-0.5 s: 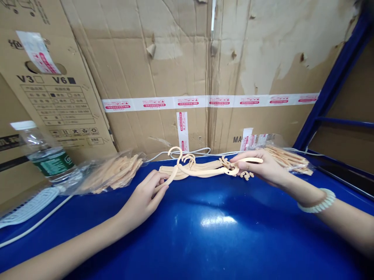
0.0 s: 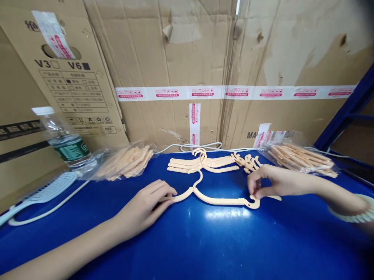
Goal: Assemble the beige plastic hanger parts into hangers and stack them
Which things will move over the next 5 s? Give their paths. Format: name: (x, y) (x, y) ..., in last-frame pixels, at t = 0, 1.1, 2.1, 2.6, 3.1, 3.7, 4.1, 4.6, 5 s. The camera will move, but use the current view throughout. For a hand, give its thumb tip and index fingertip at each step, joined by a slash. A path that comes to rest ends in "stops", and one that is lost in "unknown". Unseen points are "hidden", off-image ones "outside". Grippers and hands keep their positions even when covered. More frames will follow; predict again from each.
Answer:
beige hanger end piece: hidden hidden (257, 162) (262, 165) stops
left hand: (170, 199)/(176, 199) (166, 196)/(180, 194) (163, 190)/(172, 193) (162, 189)/(170, 192) (162, 189)/(170, 192) (162, 189)/(170, 192) (162, 189)/(170, 192) (163, 188)/(170, 190) (164, 188)/(170, 187)
right hand: (253, 199)/(254, 198) (254, 202)/(259, 197) (250, 192)/(258, 192) (260, 157)/(261, 160) (269, 163)/(263, 166) (271, 174)/(261, 169) (271, 173)/(264, 171) (270, 173)/(266, 174) (267, 174)/(268, 177)

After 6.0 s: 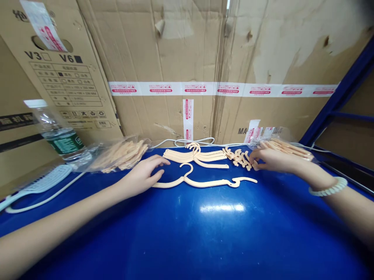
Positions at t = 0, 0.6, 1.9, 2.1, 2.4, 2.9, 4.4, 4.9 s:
beige plastic hanger body: (194, 159) (194, 158) (179, 155) (181, 154) (181, 155) (184, 161) (186, 164) (185, 158)
beige hanger end piece: (252, 159) (252, 159) (244, 153) (248, 152) (244, 141) (229, 150) (229, 155) (233, 154)
left hand: (163, 168)/(170, 165) (174, 161)/(177, 162) (163, 167)/(164, 166) (162, 168)/(163, 166) (161, 168)/(164, 165) (162, 169)/(169, 167) stops
right hand: (255, 166)/(254, 168) (257, 166)/(255, 169) (250, 159)/(252, 162) (254, 158)/(256, 160) (250, 150)/(255, 152) (227, 168)/(230, 164) (222, 167)/(226, 168) (221, 165)/(231, 167)

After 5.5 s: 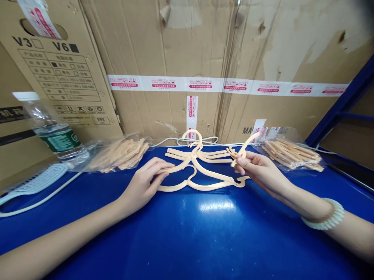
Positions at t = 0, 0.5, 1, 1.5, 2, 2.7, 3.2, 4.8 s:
beige plastic hanger body: (192, 157) (190, 162) (189, 162) (190, 162) (189, 163) (193, 164) (191, 156) (187, 187)
beige hanger end piece: (243, 149) (237, 157) (235, 156) (241, 156) (238, 158) (242, 156) (243, 151) (242, 184)
left hand: (167, 171)/(175, 168) (165, 170)/(170, 171) (166, 171)/(170, 170) (165, 170)/(169, 170) (165, 169)/(169, 169) (166, 172)/(172, 172) (168, 173)/(172, 171) (153, 187)/(157, 188)
right hand: (236, 159)/(237, 163) (230, 167)/(228, 171) (229, 167)/(234, 171) (232, 163)/(235, 166) (230, 168)/(235, 169) (230, 167)/(240, 170) (234, 161)/(236, 159) (243, 179)/(239, 175)

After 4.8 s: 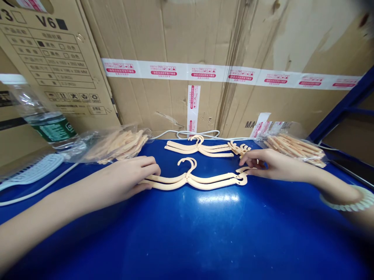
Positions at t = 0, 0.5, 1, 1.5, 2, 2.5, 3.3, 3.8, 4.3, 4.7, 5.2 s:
beige plastic hanger body: (187, 180) (188, 179) (195, 178) stops
beige plastic hanger body: (198, 150) (198, 150) (198, 150) (198, 150) (198, 150) (198, 150) (198, 150) (193, 154) (192, 153) (189, 139) (192, 141)
beige hanger end piece: (243, 178) (243, 179) (250, 179) (255, 178) stops
beige hanger end piece: hidden hidden hidden hidden (249, 153) (247, 153) (242, 152) (246, 152) (249, 143) (255, 136) (244, 135)
right hand: (244, 173)/(240, 169) (235, 184)/(229, 178) (241, 183)/(239, 180) (245, 150)/(243, 151) (252, 148)/(251, 148) (245, 155)/(241, 154) (244, 155)/(238, 155) (246, 154)/(242, 154) (257, 138)/(256, 137) (255, 137)/(251, 135) (245, 147)/(247, 150)

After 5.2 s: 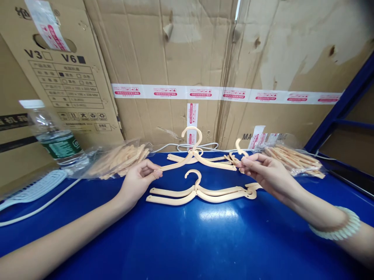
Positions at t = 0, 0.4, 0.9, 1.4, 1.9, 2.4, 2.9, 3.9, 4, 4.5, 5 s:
beige plastic hanger body: (192, 156) (193, 157) (195, 159) (195, 159) (196, 159) (199, 157) (198, 156) (195, 201) (196, 204) (197, 199) (197, 199)
beige hanger end piece: (240, 149) (253, 157) (245, 159) (245, 160) (247, 161) (251, 158) (255, 155) (257, 191) (259, 195) (258, 196) (262, 194)
left hand: (165, 172)/(158, 172) (166, 173)/(157, 173) (166, 173)/(157, 173) (166, 172)/(156, 173) (166, 174)/(157, 174) (166, 175)/(159, 174) (168, 175)/(162, 175) (149, 200)/(146, 209) (152, 204)/(148, 213) (157, 203)/(151, 210) outside/(208, 211)
right hand: (242, 160)/(245, 163) (239, 164)/(238, 168) (236, 168)/(239, 171) (236, 171)/(240, 174) (237, 173)/(242, 175) (237, 172)/(243, 172) (240, 167)/(245, 166) (261, 185)/(258, 188) (262, 190)/(259, 191) (260, 192)/(257, 190) (223, 234)/(213, 191)

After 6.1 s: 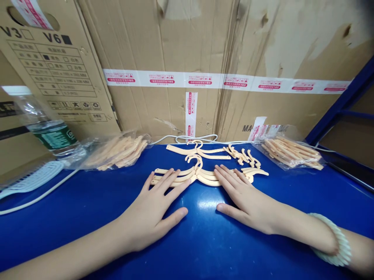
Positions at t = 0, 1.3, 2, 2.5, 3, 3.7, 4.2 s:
left hand: (186, 207)/(193, 179) (199, 237)/(212, 234) (201, 255)/(217, 250) (199, 254)/(216, 254) (200, 253)/(218, 250) (198, 251)/(215, 242) (199, 254)/(216, 249)
right hand: (216, 206)/(212, 171) (219, 235)/(211, 238) (216, 252)/(222, 249) (221, 253)/(225, 256) (219, 250)/(227, 251) (215, 242)/(224, 245) (217, 260)/(226, 256)

